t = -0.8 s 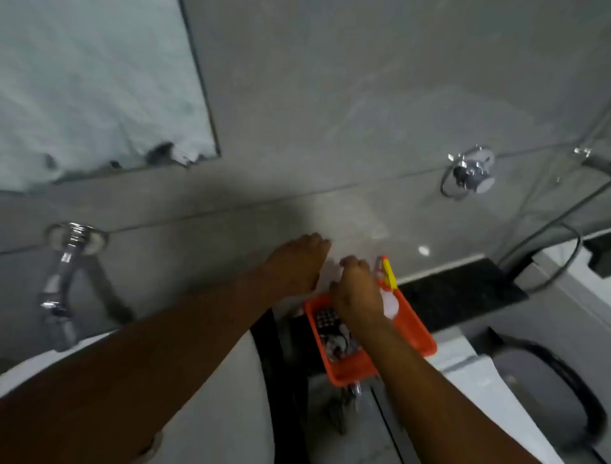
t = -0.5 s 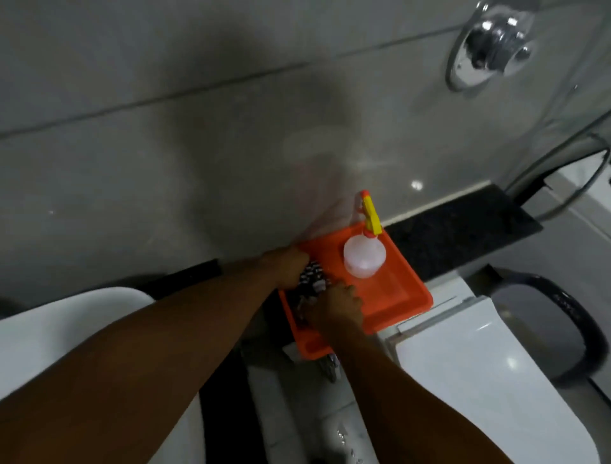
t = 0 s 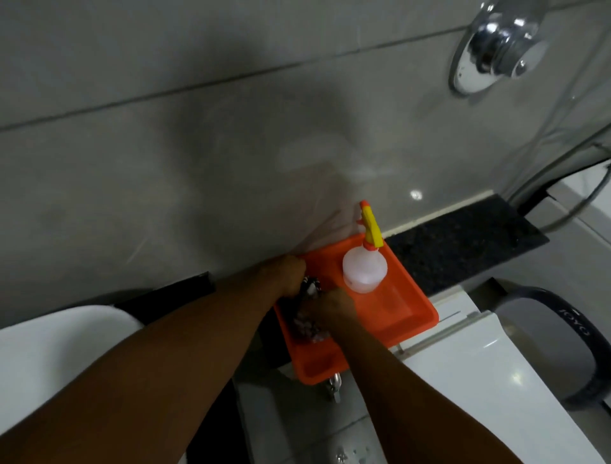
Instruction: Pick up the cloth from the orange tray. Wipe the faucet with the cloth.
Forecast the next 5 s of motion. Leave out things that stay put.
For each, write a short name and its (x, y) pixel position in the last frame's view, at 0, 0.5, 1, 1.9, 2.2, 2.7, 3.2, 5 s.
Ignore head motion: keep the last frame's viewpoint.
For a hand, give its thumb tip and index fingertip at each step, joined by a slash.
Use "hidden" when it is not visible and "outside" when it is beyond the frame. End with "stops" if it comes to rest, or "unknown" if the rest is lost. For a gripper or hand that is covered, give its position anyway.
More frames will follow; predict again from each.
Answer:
black-and-white checked cloth: (308, 304) (153, 230) hidden outside outside outside outside outside
left hand: (298, 288)/(293, 283) (188, 190)/(220, 211) unknown

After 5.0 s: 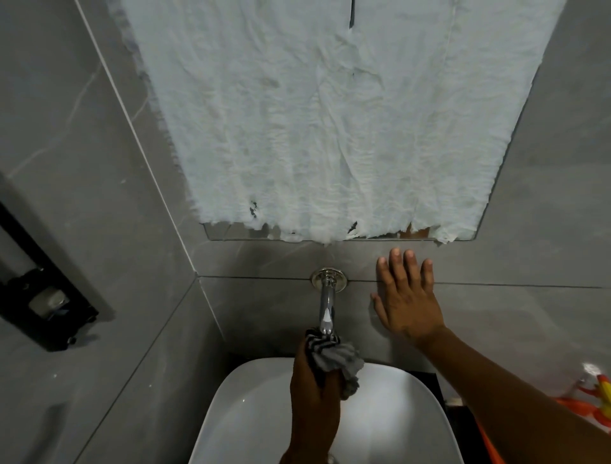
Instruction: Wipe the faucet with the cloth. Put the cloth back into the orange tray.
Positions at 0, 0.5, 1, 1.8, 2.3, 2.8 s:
black-and-white checked cloth: (334, 360) (329, 294) (338, 299) (385, 439) (542, 456) (527, 454)
left hand: (335, 364)/(324, 338) (314, 275)/(336, 281) (343, 279)/(353, 288) (363, 396)/(407, 420) (538, 436)/(530, 428) (528, 458)/(517, 432)
right hand: (374, 293)/(386, 255) (374, 294)/(384, 256) (374, 294)/(385, 256) (395, 445)/(397, 413) outside outside

